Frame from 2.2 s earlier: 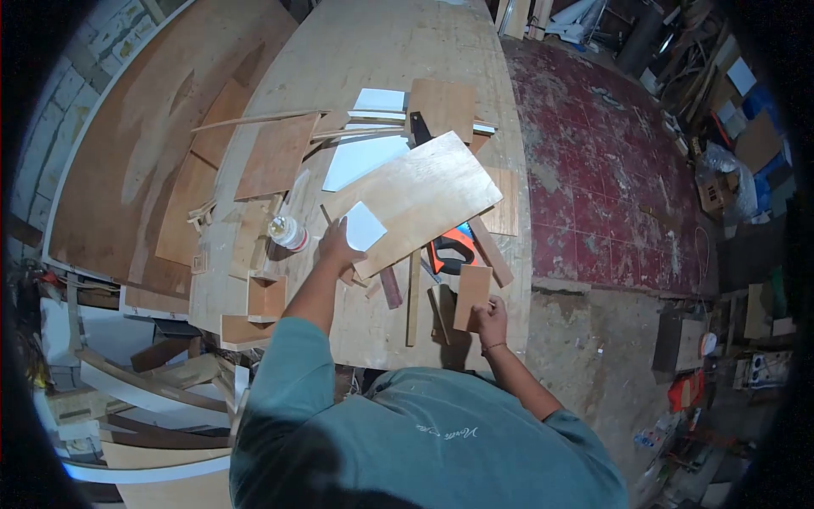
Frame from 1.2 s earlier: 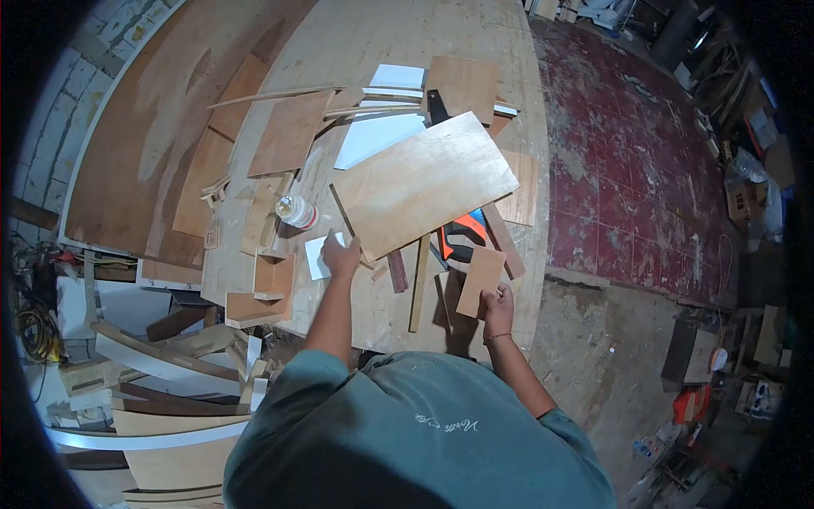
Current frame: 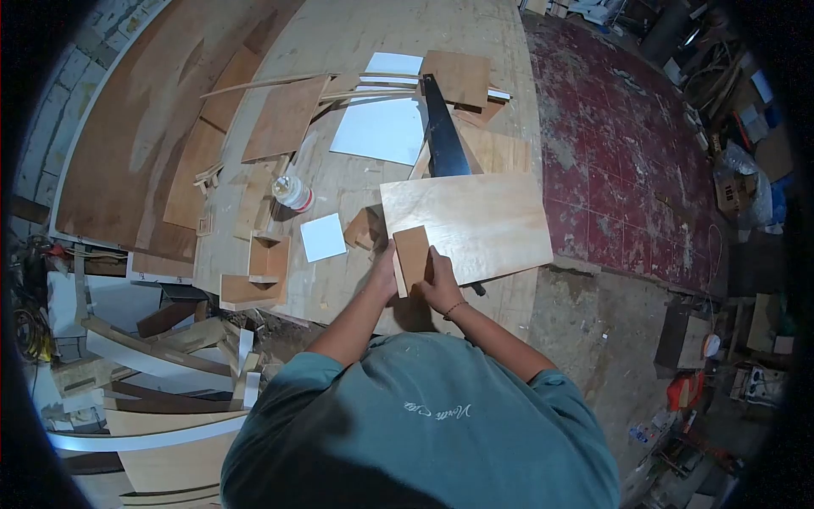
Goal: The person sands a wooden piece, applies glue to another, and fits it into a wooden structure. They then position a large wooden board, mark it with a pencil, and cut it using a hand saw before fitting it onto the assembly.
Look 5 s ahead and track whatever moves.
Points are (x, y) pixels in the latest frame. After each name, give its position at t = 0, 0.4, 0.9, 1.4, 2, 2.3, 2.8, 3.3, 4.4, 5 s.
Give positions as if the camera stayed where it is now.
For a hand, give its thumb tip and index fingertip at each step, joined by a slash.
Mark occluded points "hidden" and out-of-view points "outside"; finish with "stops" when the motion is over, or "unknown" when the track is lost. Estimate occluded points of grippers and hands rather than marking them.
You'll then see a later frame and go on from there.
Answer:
left hand: (395, 239)/(417, 241) (394, 251)/(415, 250) (400, 269)/(416, 270) (399, 268)/(414, 267) (400, 268)/(414, 268) (400, 266)/(412, 267) (403, 265)/(412, 267) (417, 269)/(414, 265) (417, 269)/(414, 264) (411, 265)/(409, 260)
right hand: (422, 282)/(434, 246) (416, 306)/(428, 264) (420, 311)/(425, 270) (412, 313)/(423, 268) unknown

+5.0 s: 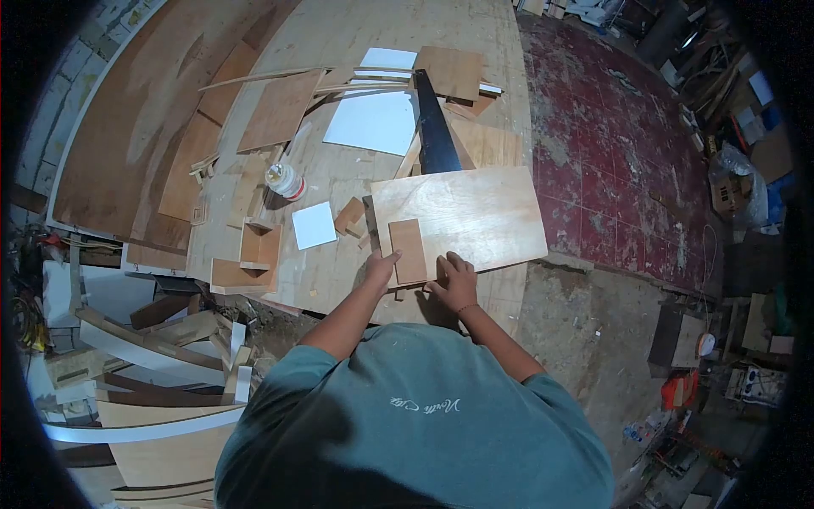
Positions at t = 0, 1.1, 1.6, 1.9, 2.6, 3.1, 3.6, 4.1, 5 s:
small brown plywood rectangle: (407, 251) (395, 244) (373, 237) (327, 226) (363, 179) stops
large pale plywood board: (458, 224) (454, 226) (451, 225) (458, 216) (541, 177) (516, 191) (470, 212) (455, 245) (442, 241)
long straight wooden strip: hidden hidden hidden hidden (409, 228) (411, 223) (381, 214) (381, 232) (391, 244)
left hand: (399, 251)/(397, 247) (404, 248)/(379, 235) (388, 247)/(368, 228) (340, 241)/(322, 231) (370, 189)/(356, 163) (415, 223)/(404, 205) (385, 223)/(376, 210) (389, 241)/(376, 232) (354, 193)/(342, 174)
right hand: (431, 287)/(441, 258) (524, 248)/(538, 249) (528, 245)/(532, 256) (549, 236)/(540, 238) (578, 252)/(571, 248) (561, 264)/(553, 261) (546, 261)/(535, 263) (522, 275)/(519, 277) (398, 283)/(399, 256)

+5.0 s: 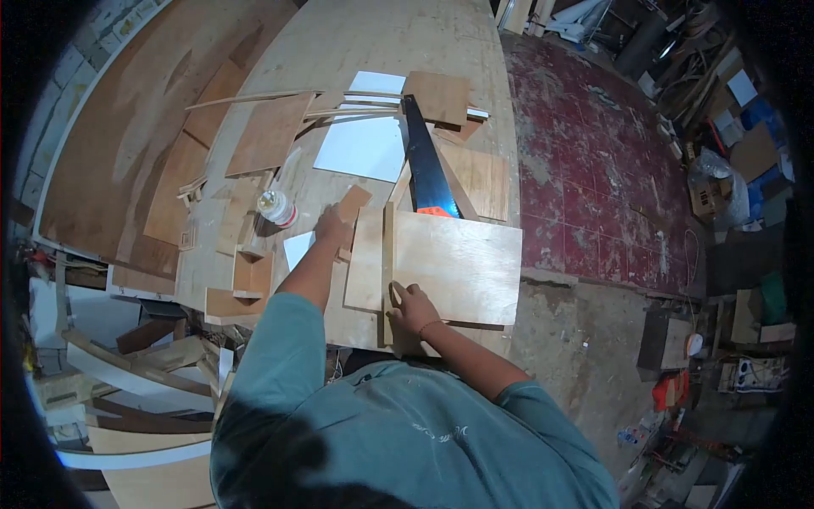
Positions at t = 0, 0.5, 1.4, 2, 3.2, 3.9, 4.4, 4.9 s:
small brown plywood rectangle: (350, 206) (332, 213) (373, 257) (373, 258) (370, 257) stops
left hand: (347, 221)/(334, 201) (345, 232)/(319, 214) (373, 275)/(359, 245) (368, 273)/(355, 247) (364, 272)/(348, 246) (365, 271)/(356, 249) (362, 270)/(363, 247) (377, 274)/(372, 254)
right hand: (395, 310)/(396, 284) (384, 305)/(394, 275) (382, 307)/(399, 274) (380, 308)/(397, 275) (374, 306)/(392, 274) (375, 305)/(393, 275) (379, 301)/(393, 273) (381, 300)/(392, 273)

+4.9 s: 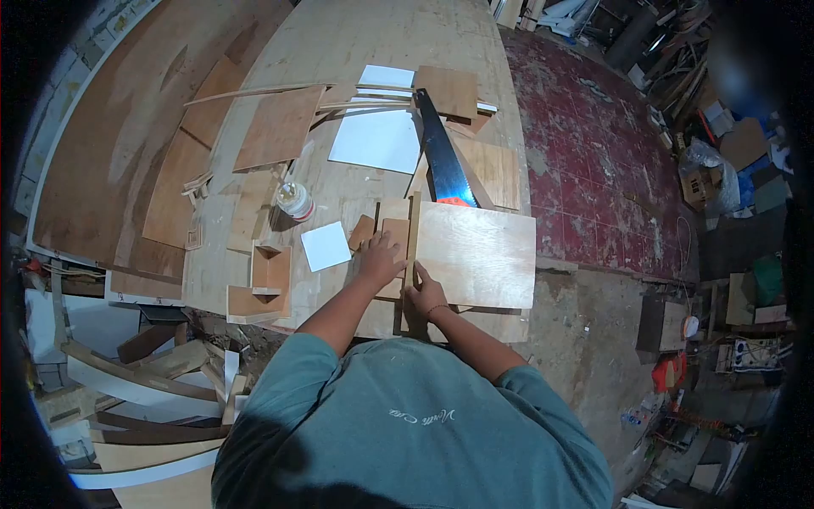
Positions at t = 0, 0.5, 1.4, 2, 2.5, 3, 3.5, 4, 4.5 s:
small brown plywood rectangle: (396, 242) (397, 242) (390, 233) (393, 233) (393, 246) (379, 245) (346, 223) (320, 209) (363, 236)
large pale plywood board: (455, 255) (455, 255) (455, 255) (455, 255) (454, 255) (448, 244) (430, 204) (415, 166) (443, 221)
long straight wooden strip: (411, 258) (411, 260) (410, 259) (410, 261) (408, 260) (398, 257) (371, 235) (347, 216) (384, 247)
thin black-handled knife: hidden hidden hidden hidden hidden hidden (469, 275) (467, 263) (565, 233)
left hand: (405, 263)/(398, 244) (406, 254)/(397, 228) (415, 264)/(412, 225) (406, 279)/(414, 234) (393, 239)/(369, 233) (380, 243)/(384, 243) (345, 222)/(351, 218) (321, 202)/(331, 198) (361, 233)/(363, 230)
right hand: (409, 289)/(419, 261) (415, 282)/(428, 260) (412, 284)/(419, 268) (475, 254)/(482, 246) (525, 264)/(527, 268) (532, 238)/(530, 248) (553, 218)/(540, 223) (485, 283)/(488, 274) (547, 255)/(541, 258)

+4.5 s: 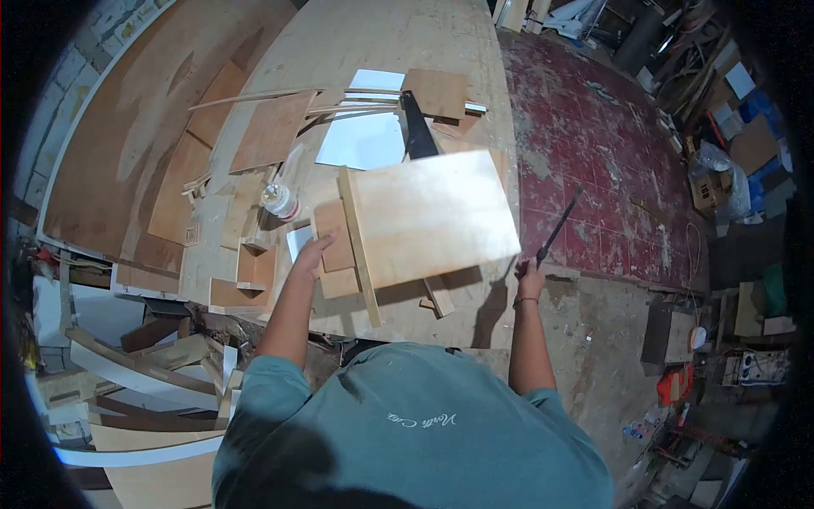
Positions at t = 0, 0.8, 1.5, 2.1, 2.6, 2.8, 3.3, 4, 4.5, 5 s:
small brown plywood rectangle: (336, 235) (389, 249) (391, 246) (389, 247) (384, 246) (383, 245) (381, 242) (377, 239) (384, 246) (389, 250)
large pale plywood board: (418, 221) (451, 253) stops
long straight wooden strip: (359, 247) (408, 267) stops
thin black-handled knife: (552, 235) (556, 238) (529, 244) (432, 258) (423, 250) (419, 248) (414, 234) (432, 255) stops
left hand: (333, 231)/(338, 229) (393, 250)/(383, 244) (404, 248)/(379, 215) (404, 271)/(405, 225) (399, 274)/(405, 225) (398, 264)/(405, 224) (394, 264)/(404, 224) (397, 281)/(405, 226) (402, 275)/(403, 223) (378, 242)/(375, 230)
right hand: (531, 258)/(525, 262) (534, 260)/(536, 259) (513, 263)/(511, 261) (430, 282)/(433, 279) (420, 264)/(426, 257) (416, 261)/(423, 243) (408, 247)/(418, 223) (425, 262)/(438, 239) (413, 263)/(425, 254) (415, 257)/(420, 252)

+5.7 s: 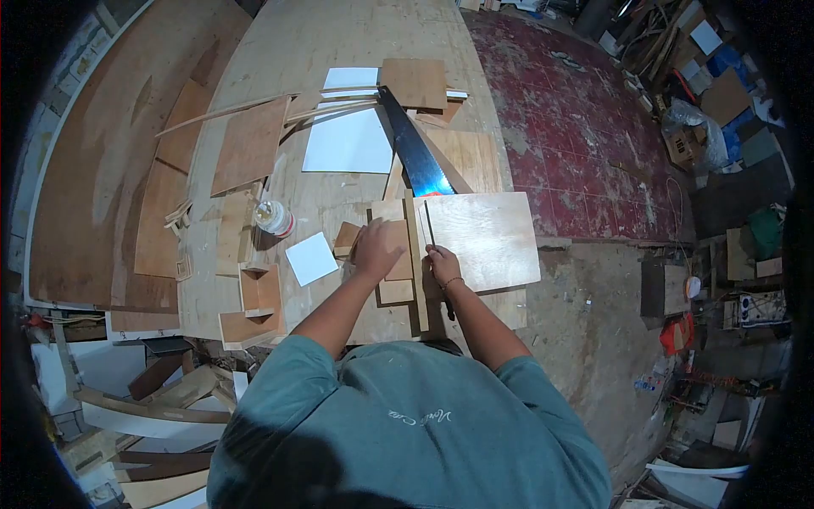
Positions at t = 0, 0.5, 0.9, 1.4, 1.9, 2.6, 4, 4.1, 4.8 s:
thin black-handled knife: (434, 249) (428, 237) (419, 220) (419, 240) (433, 311) (426, 224) (438, 314) (443, 319) (424, 276)
left hand: (398, 247)/(378, 218) (407, 264)/(408, 230) (406, 263)/(409, 233) (409, 263)/(409, 231) (411, 280)/(409, 239) (407, 264)/(408, 224) (410, 277)/(411, 225) (408, 274)/(411, 224) unknown
right hand: (431, 249)/(427, 247) (428, 240)/(432, 220) (420, 236)/(420, 212) (418, 259)/(421, 233) (440, 332)/(436, 308) (429, 243)/(428, 218) (446, 336)/(439, 313) (450, 339)/(442, 316) (429, 304)/(428, 276)

